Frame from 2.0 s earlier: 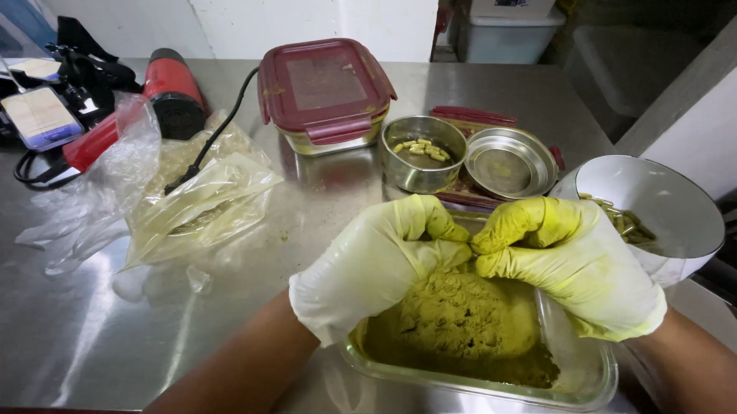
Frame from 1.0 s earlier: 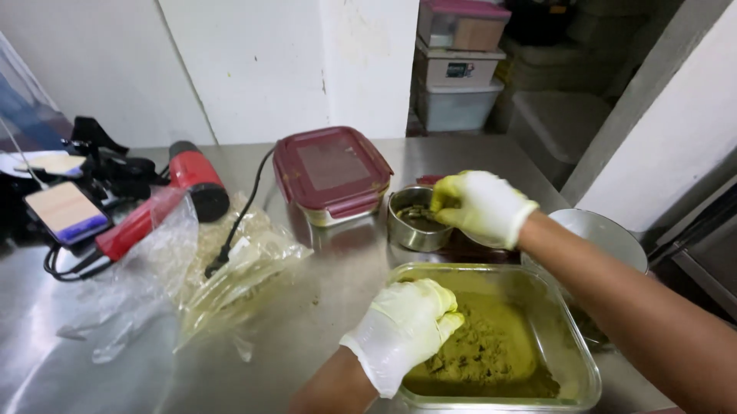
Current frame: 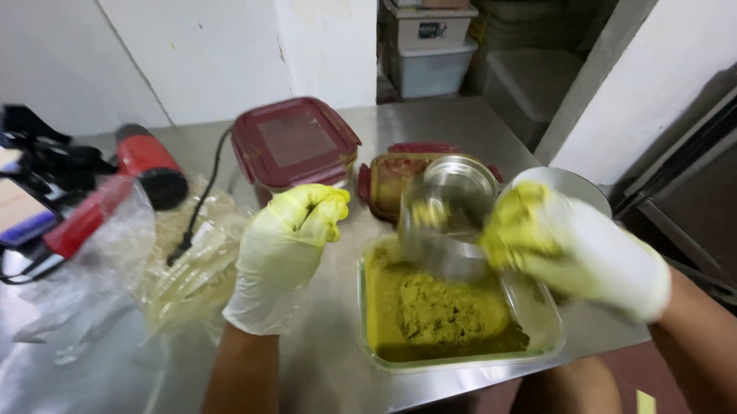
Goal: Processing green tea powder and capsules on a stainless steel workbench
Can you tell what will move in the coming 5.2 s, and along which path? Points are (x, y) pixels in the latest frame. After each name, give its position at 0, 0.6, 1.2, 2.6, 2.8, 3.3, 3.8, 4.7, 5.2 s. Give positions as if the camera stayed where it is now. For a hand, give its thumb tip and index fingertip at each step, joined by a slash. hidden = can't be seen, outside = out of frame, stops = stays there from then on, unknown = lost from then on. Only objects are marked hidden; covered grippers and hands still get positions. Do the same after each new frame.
round steel sieve cup: (447, 228) (468, 261) (468, 267) (578, 165) (567, 154) (381, 181) (385, 190) (398, 185) (398, 185)
small batch of filled green capsules: (430, 214) (445, 271) (449, 297) (549, 214) stops
left hand: (333, 202)/(345, 198) (377, 224)/(390, 222) (403, 243)/(408, 255) (399, 246)/(405, 241) (407, 250)/(415, 250) (421, 259)/(416, 251) (428, 261)/(418, 255) (384, 229)/(381, 221) (445, 261)/(448, 246)
right hand: (497, 262)/(490, 254) (509, 309)/(489, 298) (513, 321)/(487, 305) (633, 182)/(616, 177) (619, 164)/(614, 170) (410, 188)/(411, 191) (401, 211)/(394, 199) (461, 211)/(445, 189) (490, 195)/(479, 177)

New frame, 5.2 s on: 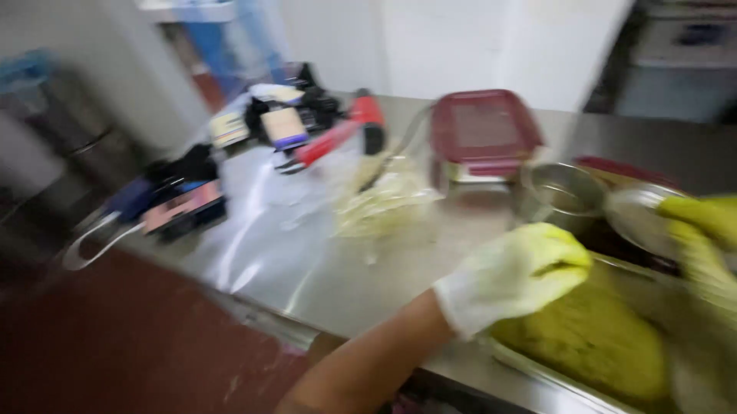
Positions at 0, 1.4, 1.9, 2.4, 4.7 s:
smartphone in black strap mount: (182, 208) (182, 208) (182, 208) (182, 208) (243, 238)
right hand: (665, 224)/(657, 202) (622, 222)/(616, 192) (613, 228)/(604, 197) (600, 245)/(587, 212) unknown

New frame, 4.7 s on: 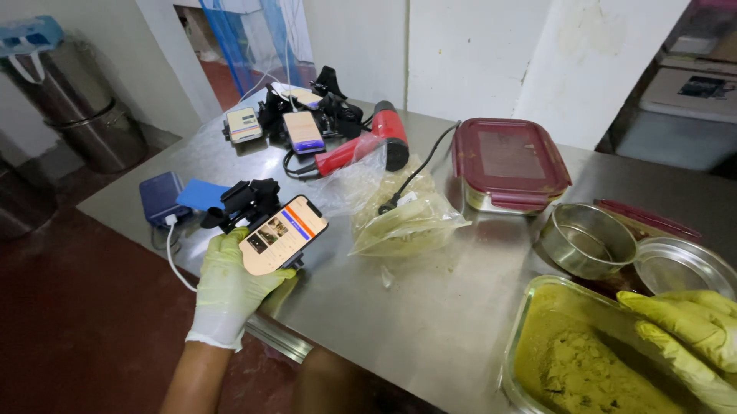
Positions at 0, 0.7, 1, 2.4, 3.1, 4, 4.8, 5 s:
smartphone in black strap mount: (282, 235) (281, 239) (301, 243) stops
left hand: (290, 276)/(246, 230) (288, 266)/(246, 234) (329, 238)/(326, 227) (394, 242)/(440, 219) (441, 230)/(422, 209) (418, 212)/(406, 208) (619, 350)/(587, 333) (610, 344)/(586, 334)

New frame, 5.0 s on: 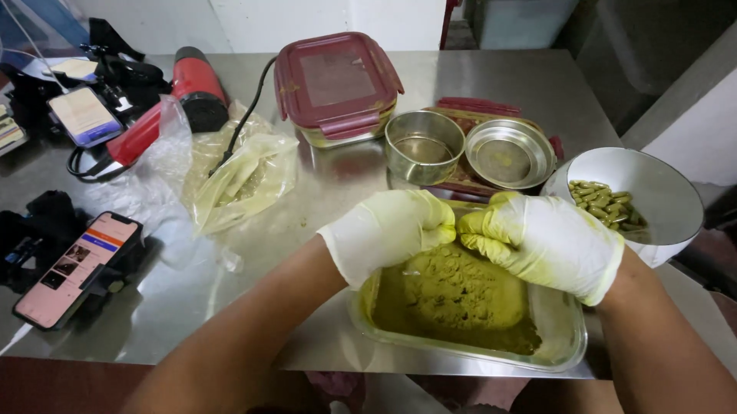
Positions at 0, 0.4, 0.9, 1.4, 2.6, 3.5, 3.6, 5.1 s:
clear two-piece capsule shell: hidden hidden hidden (435, 244) (443, 212) (443, 219) (444, 220) (449, 228)
left hand: (450, 237)/(432, 235) (435, 231)/(449, 227) (421, 213)/(426, 209) (422, 214)/(427, 211) (430, 220)/(434, 217) (433, 226)/(433, 221) (433, 227)/(433, 222) (444, 229)/(445, 221)
right hand: (466, 246)/(474, 244) (465, 245)/(462, 239) (444, 249)/(449, 252) (443, 248)/(454, 250) (450, 226)/(446, 206) (444, 230)/(442, 211) (445, 232)/(444, 216) (450, 232)/(451, 215)

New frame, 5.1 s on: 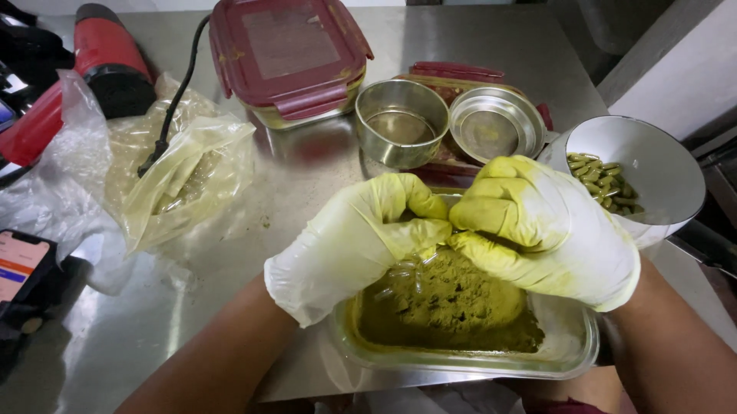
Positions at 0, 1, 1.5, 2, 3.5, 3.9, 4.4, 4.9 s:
clear two-piece capsule shell: (450, 233) (446, 210) (444, 197) (444, 215) hidden hidden hidden hidden
left hand: (443, 233)/(444, 223) (436, 222)/(444, 214) (429, 205)/(436, 205) (431, 219)/(435, 216) (420, 221)/(419, 224) stops
right hand: (453, 240)/(452, 218) (447, 215)/(448, 220) (454, 214)/(452, 199) (460, 229)/(452, 215) (459, 300)/(436, 282) (466, 278)/(431, 252) (468, 288)/(445, 238) (472, 257)/(421, 214)

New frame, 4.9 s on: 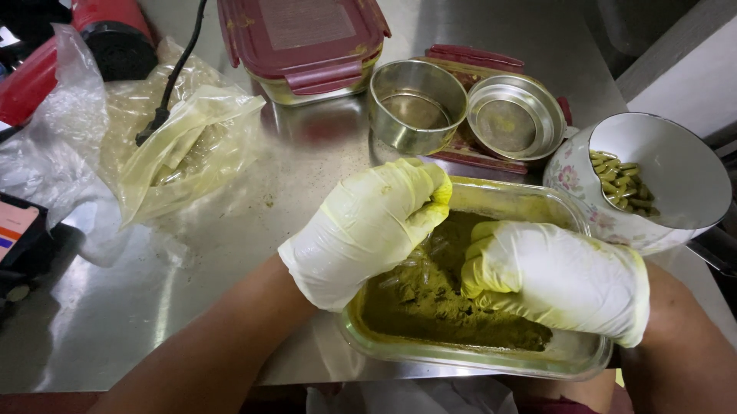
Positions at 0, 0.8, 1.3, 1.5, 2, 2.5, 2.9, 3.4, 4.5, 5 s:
left hand: (440, 208)/(433, 212) (443, 210)/(437, 209) (444, 210)/(442, 207) (439, 213)/(441, 211) (443, 214)/(441, 212) (438, 212)/(439, 209) (441, 212)/(439, 206) (442, 213)/(436, 210) (441, 212)/(438, 210) (478, 228)/(482, 210)
right hand: (496, 250)/(438, 202) (491, 254)/(432, 207) (523, 252)/(451, 200) (550, 248)/(464, 194) (530, 230)/(450, 176) (578, 236)/(576, 252) (516, 266)/(492, 223) (494, 237)/(463, 199) (485, 247)/(437, 196) (508, 230)/(510, 216)

